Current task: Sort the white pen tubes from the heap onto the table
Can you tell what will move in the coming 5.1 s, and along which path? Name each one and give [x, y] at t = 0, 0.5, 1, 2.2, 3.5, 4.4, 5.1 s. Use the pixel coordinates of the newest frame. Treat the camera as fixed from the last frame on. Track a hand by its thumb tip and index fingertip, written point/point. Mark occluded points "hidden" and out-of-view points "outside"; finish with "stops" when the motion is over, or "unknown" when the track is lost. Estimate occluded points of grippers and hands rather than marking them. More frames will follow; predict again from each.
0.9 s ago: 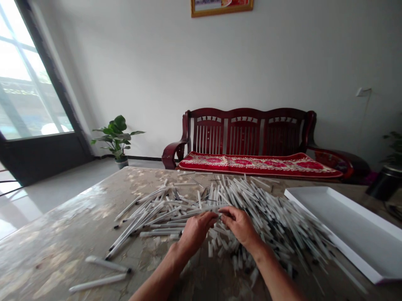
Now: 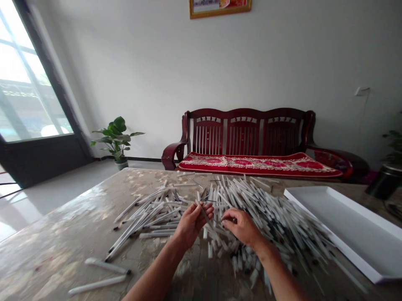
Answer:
white pen tube: hidden hidden hidden [210, 216] [218, 216] [220, 217] [202, 209]
left hand: [203, 204]/[202, 205] [201, 204]/[197, 207] [196, 202]/[193, 206] [199, 220]/[200, 219] [213, 220]/[214, 220] [214, 221]/[216, 221] [205, 206]/[203, 203]
right hand: [224, 220]/[222, 222] [215, 221]/[215, 234] [223, 219]/[221, 220] [223, 216]/[221, 223] [223, 212]/[223, 221] [224, 213]/[225, 223] [227, 219]/[223, 219]

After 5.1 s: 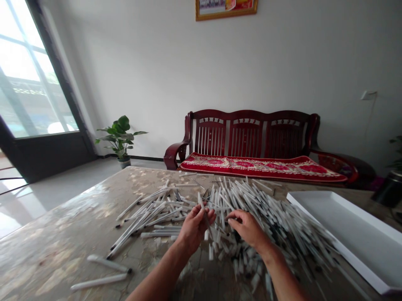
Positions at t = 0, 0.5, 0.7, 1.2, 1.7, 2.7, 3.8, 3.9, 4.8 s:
translucent white pen tube: hidden hidden [214, 211] [215, 212] [217, 213] [216, 216] [215, 218] [215, 220] [215, 222]
left hand: [206, 208]/[205, 205] [188, 198]/[189, 195] [197, 211]/[201, 199] [198, 210]/[202, 204] [193, 202]/[198, 200] [204, 198]/[204, 199] [206, 201]/[208, 201] [205, 204]/[207, 201] [208, 209]/[208, 202]

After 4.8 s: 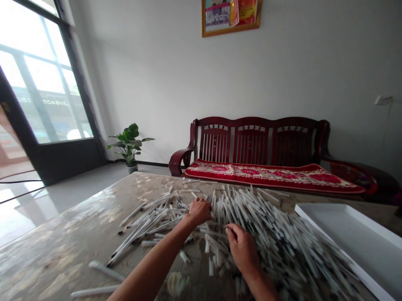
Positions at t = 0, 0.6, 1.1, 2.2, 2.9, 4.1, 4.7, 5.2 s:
white pen tube with dark tip: hidden hidden [202, 226] [211, 230] [223, 229] [224, 231] [223, 231] [206, 223]
left hand: [211, 218]/[211, 211] [211, 217]/[213, 213] [185, 224]/[189, 224] [199, 231]/[201, 232] [215, 232]/[218, 232] [216, 233]/[218, 234] [216, 234]/[220, 235] [208, 219]/[206, 214]
right hand: [230, 229]/[224, 229] [231, 227]/[225, 227] [221, 234]/[216, 230] [223, 228]/[222, 238] [229, 223]/[231, 235] [229, 224]/[230, 235] [229, 226]/[228, 230] [227, 233]/[224, 232]

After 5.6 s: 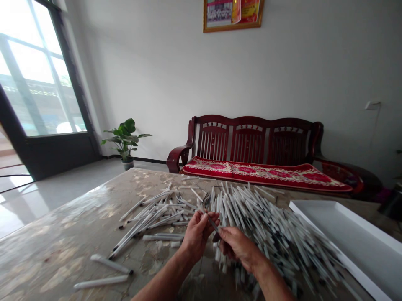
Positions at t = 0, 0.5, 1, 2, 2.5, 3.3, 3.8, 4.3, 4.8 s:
white pen tube with dark tip: [212, 222] [216, 220] [223, 218] [228, 221] [240, 211] hidden hidden hidden hidden
left hand: [210, 213]/[205, 213] [204, 212]/[201, 214] [210, 217]/[209, 217] [220, 225]/[219, 228] [204, 214]/[202, 215] [194, 218]/[196, 219] [185, 225]/[187, 223] [200, 222]/[203, 223] [205, 225]/[210, 227]
right hand: [217, 226]/[214, 243] [223, 231]/[222, 224] [238, 212]/[235, 213] [239, 210]/[238, 212] [256, 205]/[255, 209] [227, 225]/[221, 222] [221, 234]/[216, 230] [233, 215]/[230, 212] [228, 218]/[228, 228]

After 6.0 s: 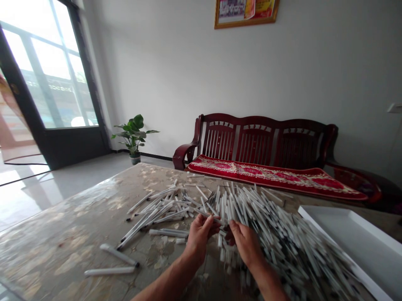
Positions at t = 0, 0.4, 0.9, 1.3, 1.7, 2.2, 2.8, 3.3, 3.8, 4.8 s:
white pen tube: [217, 222] [219, 222] [218, 221] [218, 221] [217, 220] [219, 221] [218, 221] [179, 202] hidden hidden
thin dark pen refill: hidden hidden hidden hidden hidden hidden hidden [229, 210] [218, 217] hidden
left hand: [215, 215]/[213, 218] [216, 216]/[213, 218] [215, 216]/[212, 218] [215, 216]/[213, 219] [214, 214]/[211, 219] [215, 215]/[213, 218] [216, 216]/[211, 218] [188, 198]/[189, 204] [205, 203]/[205, 211] [200, 207]/[201, 209]
right hand: [228, 221]/[224, 230] [230, 220]/[228, 232] [228, 223]/[227, 229] [227, 222]/[226, 226] [228, 224]/[227, 228] [230, 225]/[227, 227] [229, 226]/[227, 230] [241, 219]/[240, 226] [226, 225]/[224, 231] [229, 225]/[226, 230]

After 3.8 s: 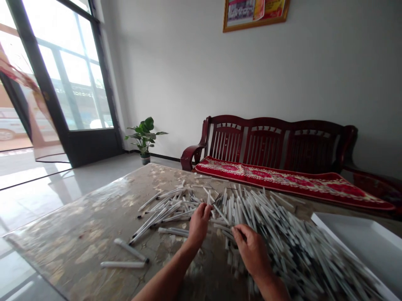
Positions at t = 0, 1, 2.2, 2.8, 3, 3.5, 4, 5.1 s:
left hand: [212, 205]/[213, 213] [207, 209]/[208, 210] [223, 218]/[222, 221] [217, 217]/[219, 216] [216, 217]/[217, 217] [214, 230]/[219, 221] [215, 216]/[219, 210] [217, 231]/[217, 229]
right hand: [233, 228]/[231, 235] [236, 228]/[233, 234] [241, 226]/[236, 230] [240, 227]/[236, 231] [240, 226]/[235, 231] [229, 237]/[224, 235] [224, 244]/[224, 246] [236, 228]/[229, 228]

